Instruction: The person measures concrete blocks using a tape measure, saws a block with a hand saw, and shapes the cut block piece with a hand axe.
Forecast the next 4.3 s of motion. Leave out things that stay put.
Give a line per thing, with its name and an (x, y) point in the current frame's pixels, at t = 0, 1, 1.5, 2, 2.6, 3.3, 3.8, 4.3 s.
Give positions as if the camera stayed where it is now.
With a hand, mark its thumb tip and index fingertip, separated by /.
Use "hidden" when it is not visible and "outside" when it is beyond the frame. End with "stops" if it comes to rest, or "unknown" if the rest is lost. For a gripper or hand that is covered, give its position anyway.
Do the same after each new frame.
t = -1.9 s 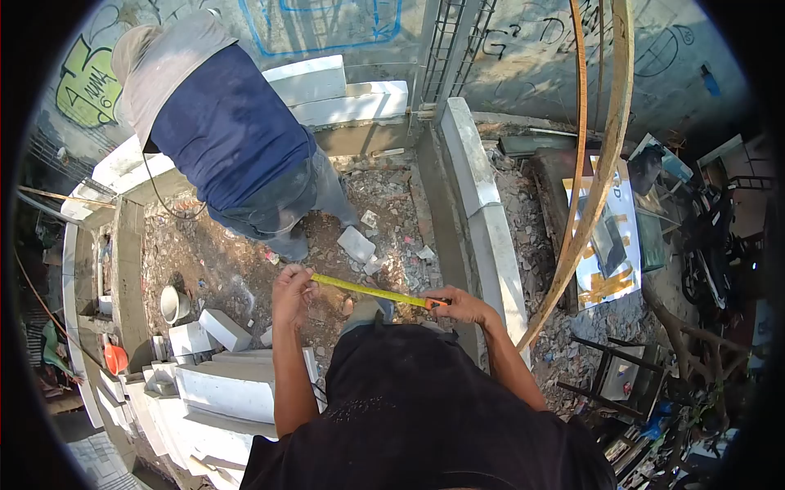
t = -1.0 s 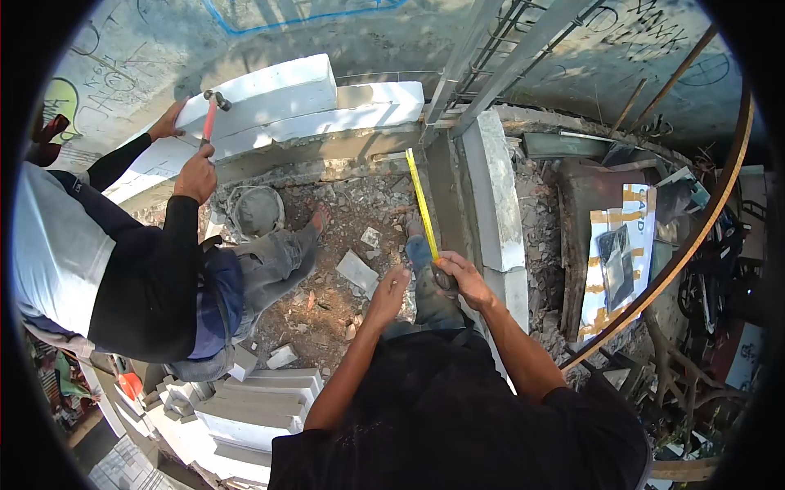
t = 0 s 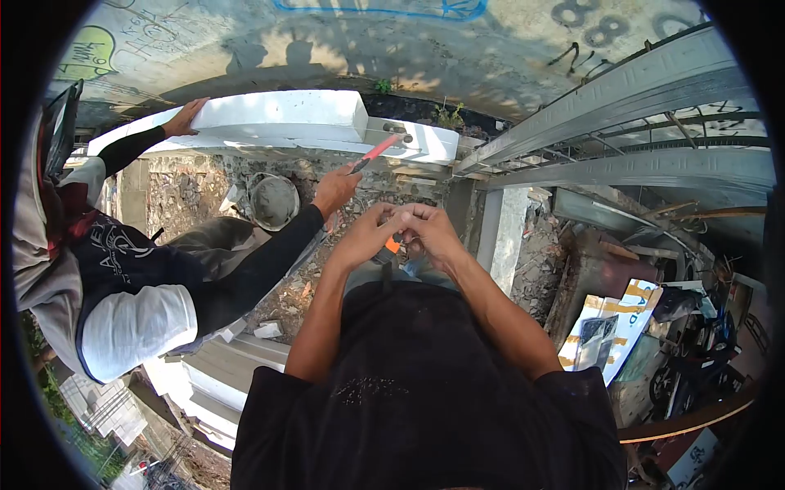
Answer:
orange and black tape measure: (394, 245) (314, 115) (291, 111) (290, 117) (297, 118) (296, 120) (296, 219) (333, 372)
left hand: (402, 211)/(397, 213) (343, 109)/(333, 118) (314, 105)/(302, 115) (314, 110)/(303, 114) (314, 107)/(304, 107) (311, 107)/(300, 114) (300, 196)/(301, 203) (320, 352)/(330, 354)
right hand: (399, 216)/(396, 222) (432, 111)/(427, 115) (453, 124)/(447, 127) (452, 121)/(446, 123) (454, 125)/(449, 127) (454, 122)/(449, 124) (380, 111)/(380, 119) (311, 265)/(317, 267)

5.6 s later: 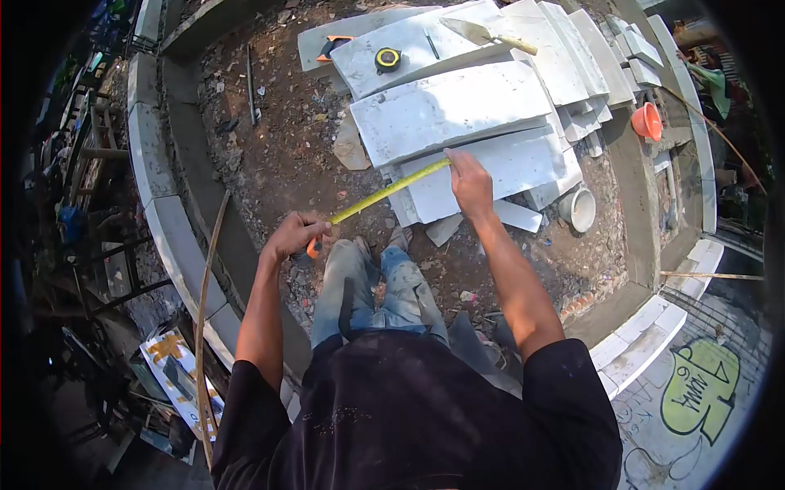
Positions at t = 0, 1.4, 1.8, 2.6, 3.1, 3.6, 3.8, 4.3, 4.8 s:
orange and black tape measure: (308, 250) (366, 183) (350, 198) (332, 200) (326, 141) stops
long white concrete block: (451, 110) (442, 130) (447, 144) stops
left hand: (329, 226)/(326, 237) (394, 141)/(381, 147) (379, 157)/(354, 156) (362, 167)/(351, 169) (351, 116)/(348, 124) stops
right hand: (459, 165)/(453, 150) (528, 99)/(550, 109) (537, 148)/(556, 149) (433, 144)/(436, 144) (466, 104)/(468, 99) (471, 104)/(470, 100) (500, 109)/(500, 105) (500, 110)/(500, 105) (492, 110)/(492, 106)

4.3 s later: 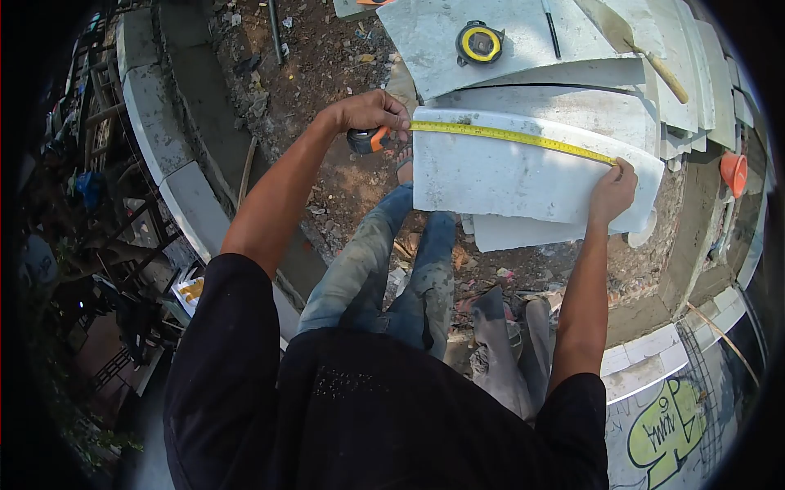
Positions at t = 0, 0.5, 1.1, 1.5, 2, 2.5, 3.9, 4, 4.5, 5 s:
orange and black tape measure: (368, 138) (367, 140) (369, 139) (371, 171) (422, 322) (376, 212) (441, 9) stops
hand saw with orange handle: outside outside outside outside outside outside outside outside (698, 249) (550, 469)
left hand: (407, 127)/(406, 131) (410, 125)/(408, 132) (412, 121)/(406, 135) (408, 152)/(401, 163) (455, 307)/(452, 288) (401, 171)/(377, 164) outside outside (564, 152)/(554, 141) (522, 442)/(526, 424)
right hand: (618, 167)/(619, 159) (607, 164)/(609, 157) (608, 164)/(609, 158) (600, 193)/(600, 188) (466, 310)/(465, 303) (519, 251)/(521, 241) (562, 108)/(591, 108) (558, 109)/(587, 108) (624, 235)/(645, 194) (494, 480)/(543, 456)

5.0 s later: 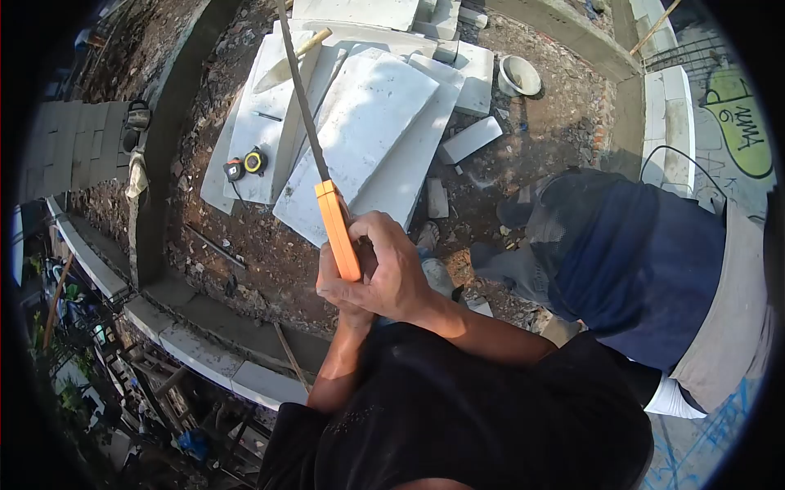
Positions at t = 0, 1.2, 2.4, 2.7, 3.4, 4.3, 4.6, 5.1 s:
orange and black tape measure: (234, 169) (234, 169) (269, 54) (262, 53) stops
long white concrete block: (358, 145) (358, 145) (358, 145) (358, 145) (359, 144) (402, 178) (408, 166) (414, 173)
hand saw with orange handle: (337, 230) (403, 167) (275, 201) (309, 178) (418, 71) (512, 155) (518, 183) (505, 225)
yellow and black tape measure: (255, 160) (255, 160) (276, 56) stops
left hand: (366, 254)/(354, 242) (266, 199)/(237, 212) (282, 66)/(277, 48) (243, 71)/(232, 64) (299, 205)/(311, 214) (322, 185)/(318, 186) (337, 138)/(322, 136) (364, 107)/(342, 87)
right hand: (323, 286)/(356, 236) (376, 168)/(381, 176) (260, 208)/(261, 212) (285, 182)/(296, 189) (417, 66)/(423, 63) (499, 154)/(512, 159) (506, 182)/(517, 189) (497, 223)/(501, 231)

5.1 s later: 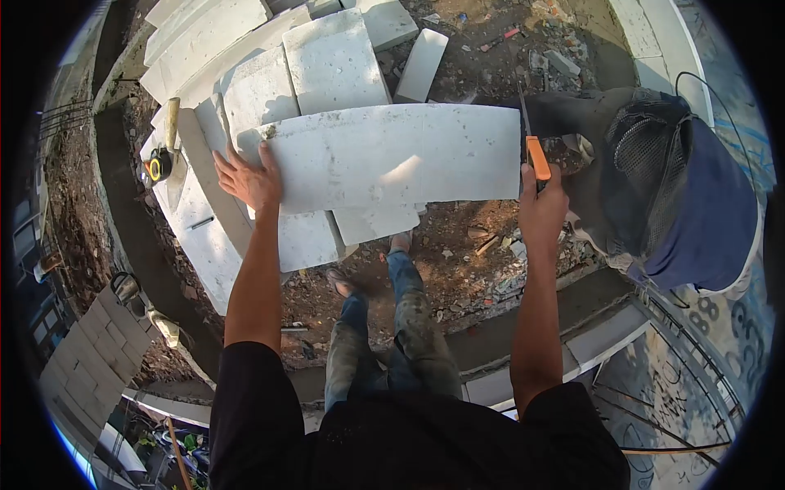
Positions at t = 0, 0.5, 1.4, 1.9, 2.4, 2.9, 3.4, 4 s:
hand saw with orange handle: (537, 159) (463, 258) (451, 249) (443, 255) (442, 269) (439, 284) (439, 307) (438, 273)
left hand: (269, 139)/(231, 139) (328, 141)/(287, 128) (418, 110)/(389, 99) (412, 107)/(390, 95) (401, 106)/(387, 96) (402, 106)/(388, 99) (403, 105)/(388, 96) (401, 101)/(386, 92)
right hand: (528, 168)/(538, 172) (459, 271)/(473, 251) (443, 269)/(454, 244) (433, 267)/(445, 245) (432, 290)/(442, 268) (432, 294)/(443, 275) (432, 309)/(442, 292) (428, 285)/(439, 266)

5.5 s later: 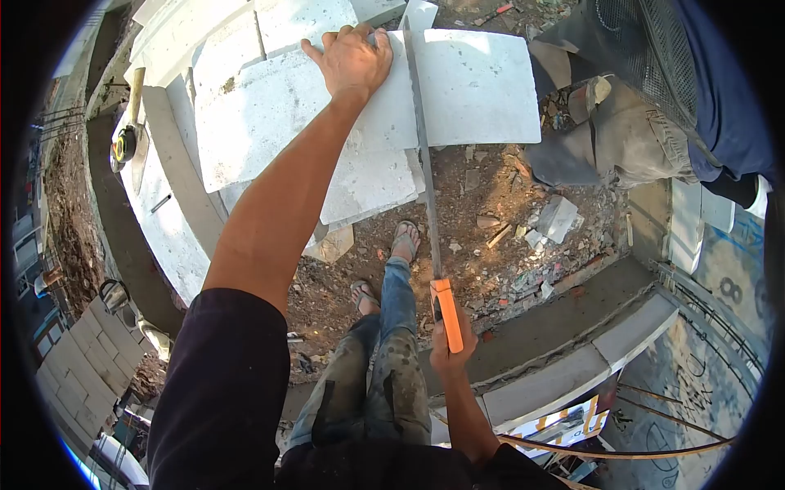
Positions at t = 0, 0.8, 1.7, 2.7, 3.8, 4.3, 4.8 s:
long white concrete block: (378, 103) (378, 103) (356, 114) (353, 101) (352, 97) (357, 108) (357, 102)
hand saw with orange handle: (446, 314) (574, 253) (559, 11) (488, 294) (511, 377) (483, 225) (487, 276)
left hand: (382, 35)/(367, 31) (376, 32)/(367, 35) (148, 128)/(171, 151) (369, 141)/(317, 69) (367, 120)/(316, 59) (370, 142)/(318, 74) (362, 122)/(311, 56)
right hand: (437, 308)/(448, 284) (577, 275)/(576, 251) (546, 12)/(551, 27) (480, 316)/(505, 271) (499, 394)/(517, 357) (476, 283)/(480, 250) (482, 301)/(475, 271)

